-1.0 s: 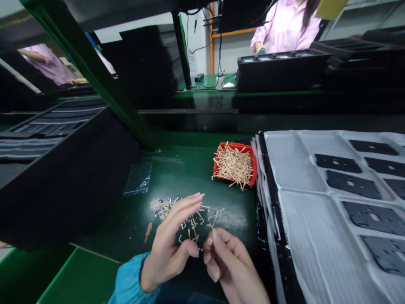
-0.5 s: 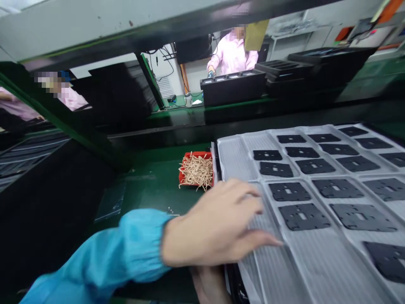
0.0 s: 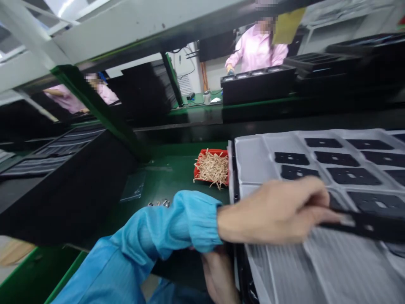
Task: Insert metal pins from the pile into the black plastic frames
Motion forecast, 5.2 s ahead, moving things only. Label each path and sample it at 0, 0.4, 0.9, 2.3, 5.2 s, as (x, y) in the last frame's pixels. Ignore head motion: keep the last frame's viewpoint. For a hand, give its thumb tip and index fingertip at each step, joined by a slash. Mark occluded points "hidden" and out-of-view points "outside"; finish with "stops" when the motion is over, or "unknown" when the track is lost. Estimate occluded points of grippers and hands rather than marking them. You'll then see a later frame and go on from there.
black plastic frame: (367, 225) (180, 239) (188, 246) (195, 231) (180, 234)
small metal pin strip: (184, 250) (184, 255) (195, 250) (198, 240) hidden
left hand: (382, 208)/(363, 206) (230, 217)/(230, 219) (240, 235)/(245, 236) (235, 224)/(243, 235) (233, 257)/(238, 238)

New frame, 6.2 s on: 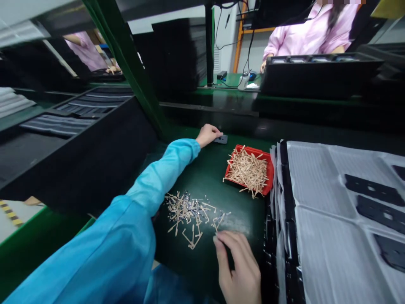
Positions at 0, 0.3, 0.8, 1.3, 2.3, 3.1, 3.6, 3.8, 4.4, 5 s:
black plastic frame: (220, 139) (232, 137) stops
black plastic frame: (392, 253) (392, 253) (392, 253) (392, 253) (392, 253) (392, 253) (367, 216) (387, 204) (226, 212) (227, 216)
small metal pin strip: hidden hidden hidden (201, 214) (182, 183) hidden hidden hidden (230, 218) (227, 220)
left hand: (280, 132)/(277, 127) (273, 167)/(274, 162) (256, 184)/(253, 185) (251, 200)/(249, 208) (215, 185)/(219, 186) outside/(381, 213) outside outside (264, 221)/(266, 221) (265, 226)/(270, 226)
right hand: (274, 241)/(270, 238) (266, 246)/(259, 248) (266, 246)/(260, 243) (263, 233)/(257, 232) (293, 218)/(301, 202) (288, 234)/(279, 232) (282, 238)/(277, 232) (283, 236)/(278, 235) (286, 235)/(288, 239) (281, 231)/(281, 236)

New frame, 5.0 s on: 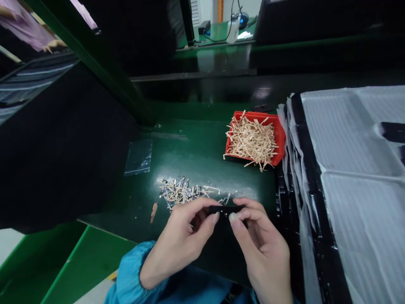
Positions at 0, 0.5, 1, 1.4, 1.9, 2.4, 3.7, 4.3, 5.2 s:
black plastic frame: (223, 211) (222, 214) (223, 212) (222, 208) (217, 212) (219, 214) (216, 264) (211, 298) outside
left hand: (271, 211)/(276, 209) (271, 216)/(279, 213) (273, 214)/(281, 214) (270, 206)/(272, 215) (263, 199)/(264, 212) (272, 200)/(269, 202) (289, 296)/(287, 275) outside outside
right hand: (290, 215)/(291, 220) (285, 215)/(287, 223) (284, 214)/(286, 220) (286, 216)/(285, 218) (292, 220)/(295, 199) (289, 224)/(295, 212) (303, 249)/(295, 265) (318, 271)/(307, 284) (308, 272)/(304, 294)

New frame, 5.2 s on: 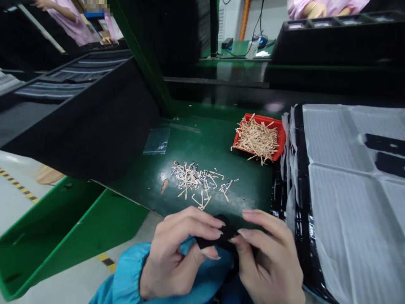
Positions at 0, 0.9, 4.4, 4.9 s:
black plastic frame: (220, 234) (214, 260) hidden hidden
left hand: (275, 244)/(276, 236) (274, 275)/(271, 257) (277, 179)/(267, 190) (261, 188)/(267, 177)
right hand: (299, 226)/(295, 235) (286, 247)/(277, 259) unknown

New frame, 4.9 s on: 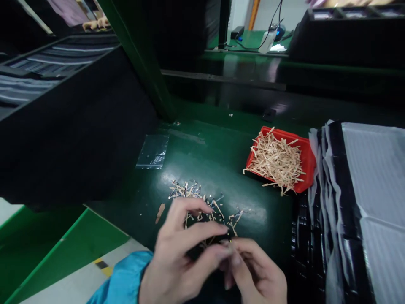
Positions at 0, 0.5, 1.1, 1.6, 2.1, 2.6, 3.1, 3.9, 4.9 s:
black plastic frame: hidden outside outside outside outside outside (213, 237) (217, 255) (218, 256)
small metal pin strip: (227, 236) (169, 186) (246, 196) hidden hidden hidden (230, 229) (235, 236) (229, 246)
left hand: (269, 234)/(279, 224) (223, 189)/(226, 189) (281, 211)/(281, 197) outside outside outside (294, 231)/(290, 215) (289, 249)/(292, 258) (291, 256)/(297, 249)

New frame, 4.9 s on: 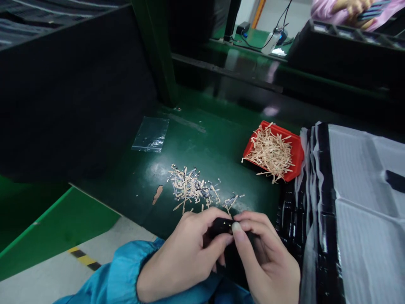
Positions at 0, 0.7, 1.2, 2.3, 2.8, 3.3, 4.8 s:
black plastic frame: (223, 228) (233, 225) (230, 226) (244, 243) (243, 249) (244, 257) (247, 107)
left hand: (288, 231)/(291, 227) (279, 217)/(286, 232) (271, 204)/(271, 226) (295, 243)/(305, 251) (298, 253)/(313, 258) outside/(319, 279) (268, 178)/(277, 184)
right hand: (291, 227)/(290, 230) (291, 230)/(286, 228) (297, 227)/(307, 218) (308, 239)/(303, 242) (320, 276)/(320, 268) (318, 275)/(309, 281) (292, 235)/(286, 242)

